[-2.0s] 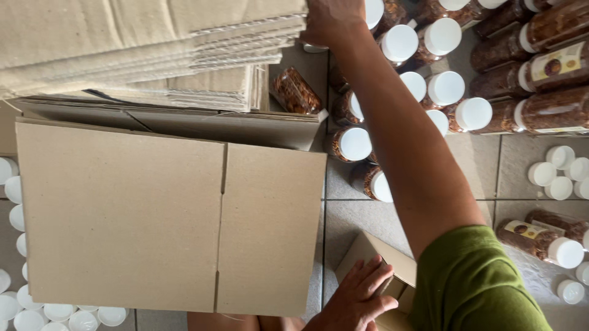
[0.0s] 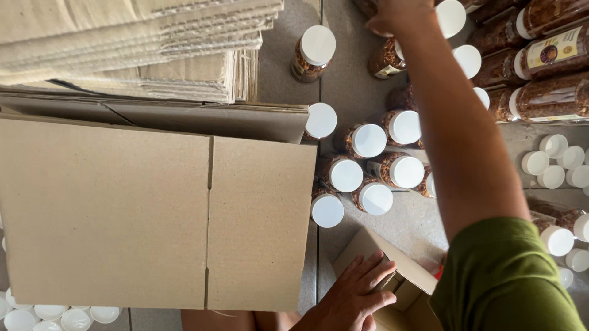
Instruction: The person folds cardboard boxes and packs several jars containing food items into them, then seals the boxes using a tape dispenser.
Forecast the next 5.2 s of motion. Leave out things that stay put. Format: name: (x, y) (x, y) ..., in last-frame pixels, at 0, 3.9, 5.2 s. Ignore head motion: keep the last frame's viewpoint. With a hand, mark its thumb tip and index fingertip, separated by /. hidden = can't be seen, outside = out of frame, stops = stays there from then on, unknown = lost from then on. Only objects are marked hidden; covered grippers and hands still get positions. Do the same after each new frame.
small cardboard box: (387, 280) (416, 298) outside
left hand: (364, 318)/(390, 302) (368, 314)/(397, 300) outside/(401, 329)
right hand: (373, 30)/(380, 12) (379, 55)/(376, 51) (393, 141)/(410, 118)

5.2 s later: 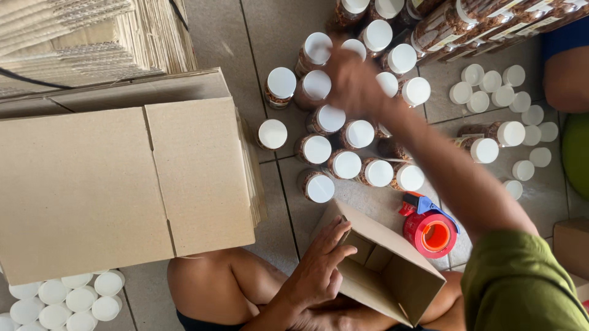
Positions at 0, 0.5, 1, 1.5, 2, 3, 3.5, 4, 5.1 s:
small cardboard box: (382, 265) (380, 266) (388, 276) (378, 272) (385, 275) (395, 291) (400, 290) (391, 280) (368, 246)
white-lidded food jar: (406, 177) (406, 177) (406, 177) (406, 177) (435, 218) (367, 289) (367, 289) (367, 289) hidden
white-lidded food jar: (375, 172) (375, 172) (375, 172) (375, 172) (375, 172) (420, 288) (401, 299) (401, 299) hidden
white-lidded food jar: hidden hidden (425, 165) (425, 165) (425, 165) (425, 165) (422, 166) (409, 274) hidden
left hand: (332, 271)/(355, 252) (341, 278)/(358, 241) (341, 272)/(354, 233) (327, 288)/(338, 242) (339, 295)/(345, 246) (355, 307)/(359, 257) (356, 309)/(361, 258) (352, 304)/(357, 254) (364, 216)/(354, 190)
right hand: (310, 95)/(318, 72) (344, 45)/(357, 17) (469, 229)/(477, 204) (440, 241)/(440, 226) (454, 242)/(458, 221) (414, 281)/(417, 248) (412, 173)/(439, 159) (404, 278)/(423, 264) (407, 256)/(426, 250)

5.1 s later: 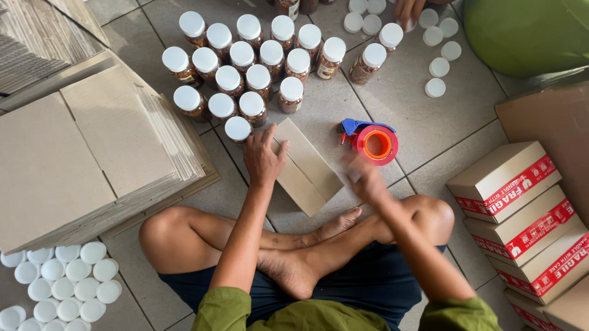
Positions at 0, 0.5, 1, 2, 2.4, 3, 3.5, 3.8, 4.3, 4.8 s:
small cardboard box: (304, 167) (300, 162) (290, 170) (299, 174) (299, 155) (300, 150) (299, 150) (292, 155) (304, 167) (295, 145)
tape dispenser with red tape: (371, 141) (364, 159) (306, 184) (293, 157) (329, 184) (352, 201) (324, 163) (315, 151) (287, 110) (295, 135)
left hand: (289, 142)/(274, 123) (282, 135)/(273, 118) (293, 144)/(302, 158) (289, 135)/(290, 130) (280, 118)/(280, 112) (274, 136)/(262, 119) (281, 169)/(259, 138) (306, 181)/(261, 148) (315, 173)/(326, 154) (294, 143)/(297, 135)
right hand: (343, 167)/(355, 155) (381, 164)/(378, 136) (330, 197)/(330, 168) (304, 182)/(306, 153) (334, 211)/(332, 179) (354, 225)/(352, 197) (335, 191)/(328, 153) (308, 131)/(308, 112) (273, 94)/(295, 83) (297, 141)/(305, 130)

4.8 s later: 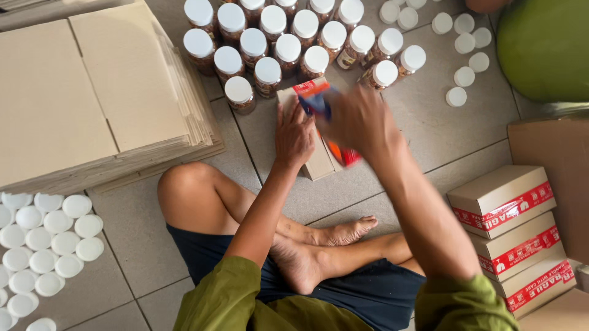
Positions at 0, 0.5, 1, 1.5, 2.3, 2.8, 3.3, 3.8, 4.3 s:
small cardboard box: (315, 131) (316, 134) (315, 129) (333, 119) (336, 109) (348, 126) (568, 309) (547, 309) (547, 309)
tape dispenser with red tape: (329, 120) (352, 209) (353, 199) (352, 130) (360, 186) (346, 208) (346, 208) (346, 208) (388, 178)
left hand: (311, 130)/(315, 121) (303, 130)/(304, 118) (285, 100)/(283, 97) (336, 165)/(324, 112) (334, 147)/(324, 107) (340, 120)/(335, 91) (305, 162)/(305, 147) (237, 151)/(180, 108) outside
right hand: (323, 128)/(333, 117) (349, 235)/(357, 207) (349, 226)/(357, 198) (347, 156)/(355, 123) (346, 173)/(347, 162) (360, 190)/(405, 156) (573, 314)/outside (370, 236)/(363, 203) (400, 184)/(404, 189)

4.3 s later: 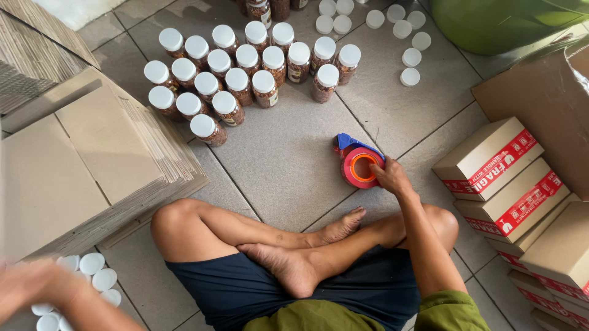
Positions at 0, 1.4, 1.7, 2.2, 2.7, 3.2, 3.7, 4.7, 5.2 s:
small cardboard box: hidden (306, 181) (305, 185) (281, 164) (286, 177) (279, 181) (292, 174) stops
white-lidded food jar: (325, 83) (325, 83) (325, 83) (325, 83) (325, 83) (287, 157) (267, 190) stops
white-lidded food jar: (347, 63) (347, 63) (347, 63) (347, 63) (347, 63) (347, 63) (351, 43) (338, 39) (337, 66)
left hand: outside (284, 203)/(276, 191) (320, 245)/(312, 200) (262, 208)/(259, 193) (245, 194)/(247, 163) (248, 192)/(250, 162) (248, 195)/(254, 166) stops
right hand: (371, 164)/(379, 168) (320, 158)/(305, 151) (305, 141)/(299, 124) (300, 194)/(321, 192) (318, 95)/(342, 63) (275, 163)/(276, 143) (325, 58)/(336, 30) (337, 59)/(358, 23) (344, 62)/(354, 47)

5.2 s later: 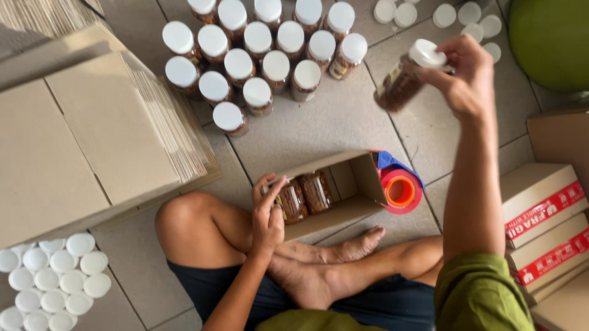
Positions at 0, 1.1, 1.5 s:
white-lidded food jar: (409, 75) (334, 189) (345, 171)
right hand: (419, 73)/(437, 56) (330, 209)/(331, 174) (329, 177)/(358, 150)

